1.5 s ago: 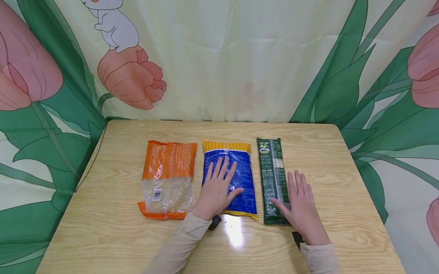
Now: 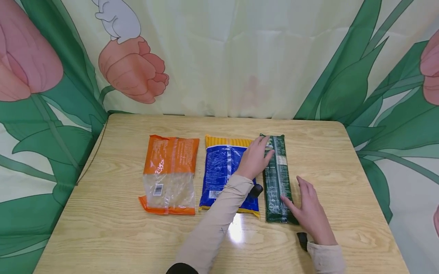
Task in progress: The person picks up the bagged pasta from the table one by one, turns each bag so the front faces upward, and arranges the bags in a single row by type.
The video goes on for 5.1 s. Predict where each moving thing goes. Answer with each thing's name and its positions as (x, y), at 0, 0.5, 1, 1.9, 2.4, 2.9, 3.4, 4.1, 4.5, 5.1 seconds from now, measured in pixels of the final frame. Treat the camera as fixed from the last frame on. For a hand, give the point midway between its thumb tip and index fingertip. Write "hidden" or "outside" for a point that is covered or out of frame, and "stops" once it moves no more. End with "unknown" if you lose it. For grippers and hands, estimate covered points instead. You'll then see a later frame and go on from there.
green spaghetti packet: (276, 178) (276, 178) (276, 178) (280, 179) (281, 176) (282, 172) (283, 168) (283, 168) (281, 168) (285, 169)
left hand: (275, 144) (274, 144) (271, 146) (275, 145) (281, 143) (286, 138) (276, 143) (276, 144) (274, 143) (279, 145)

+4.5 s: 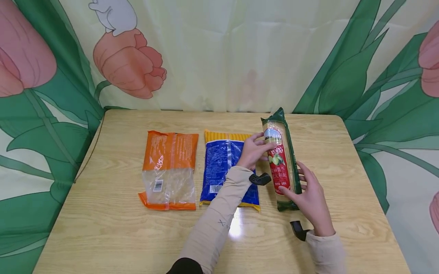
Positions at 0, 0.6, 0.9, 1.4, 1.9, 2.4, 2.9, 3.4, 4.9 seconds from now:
green spaghetti packet: (282, 162) (285, 164) (288, 164) (286, 167) (286, 170) (285, 174) stops
left hand: (274, 138) (279, 140) (279, 139) (279, 143) (281, 146) (278, 149) (275, 148) (256, 141) (211, 141)
right hand: (292, 174) (295, 174) (297, 173) (298, 174) (298, 176) (296, 182) (296, 180) (288, 172) (251, 176)

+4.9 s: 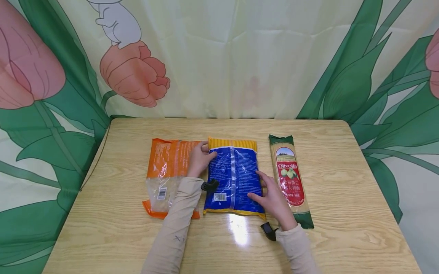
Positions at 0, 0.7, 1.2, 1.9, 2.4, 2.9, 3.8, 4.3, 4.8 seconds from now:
blue and yellow orecchiette bag: (234, 177) (236, 177) (235, 176) (240, 174) (243, 172) (247, 173) (248, 169) (244, 168) (237, 166)
left hand: (214, 147) (215, 146) (221, 140) (234, 135) (244, 137) (253, 138) (224, 147) (224, 148) (217, 145)
right hand: (255, 182) (257, 182) (255, 182) (244, 175) (249, 172) (253, 173) (265, 172) (264, 172) (261, 172)

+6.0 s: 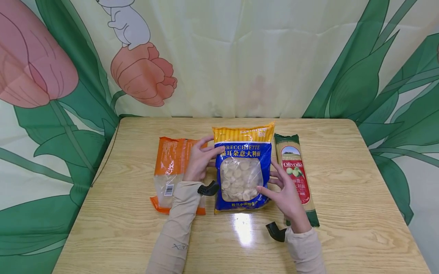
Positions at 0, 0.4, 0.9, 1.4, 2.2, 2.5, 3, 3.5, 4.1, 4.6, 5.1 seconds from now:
left hand: (223, 142) (226, 146) (229, 148) (226, 149) (209, 143) (193, 143) (174, 146) (161, 150) (162, 152) (160, 151) (162, 142)
right hand: (267, 173) (267, 175) (270, 178) (269, 179) (255, 169) (239, 169) (215, 173) (203, 181) (198, 184) (204, 182) (206, 178)

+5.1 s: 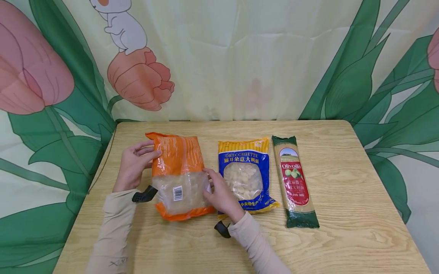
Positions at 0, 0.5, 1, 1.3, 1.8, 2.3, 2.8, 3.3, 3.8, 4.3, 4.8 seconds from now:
orange and clear pasta bag: (179, 176) (179, 174) (181, 172) (183, 172) (190, 170) (187, 178) (188, 177) (189, 176) (188, 171) (181, 168) (181, 167)
left hand: (160, 147) (166, 142) (172, 141) (177, 141) (191, 139) (191, 145) (163, 156) (170, 164) (163, 156) (154, 149) (154, 147)
right hand: (205, 181) (199, 177) (184, 179) (187, 176) (197, 173) (199, 174) (205, 171) (208, 170) (212, 168) (208, 175) (202, 177)

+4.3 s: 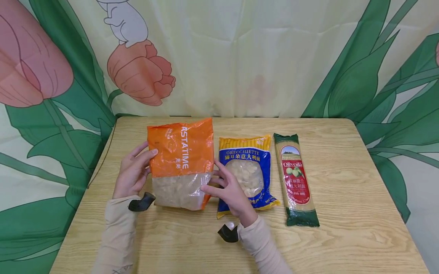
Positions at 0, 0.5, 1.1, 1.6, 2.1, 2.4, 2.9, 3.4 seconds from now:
orange and clear pasta bag: (182, 165) (181, 163) (182, 168) (184, 172) (183, 177) stops
left hand: (155, 145) (155, 143) (156, 143) (160, 147) (161, 153) (162, 155) (161, 156) (157, 155)
right hand: (209, 172) (203, 174) (207, 173) (206, 176) (205, 179) (204, 180) (204, 179) (212, 172)

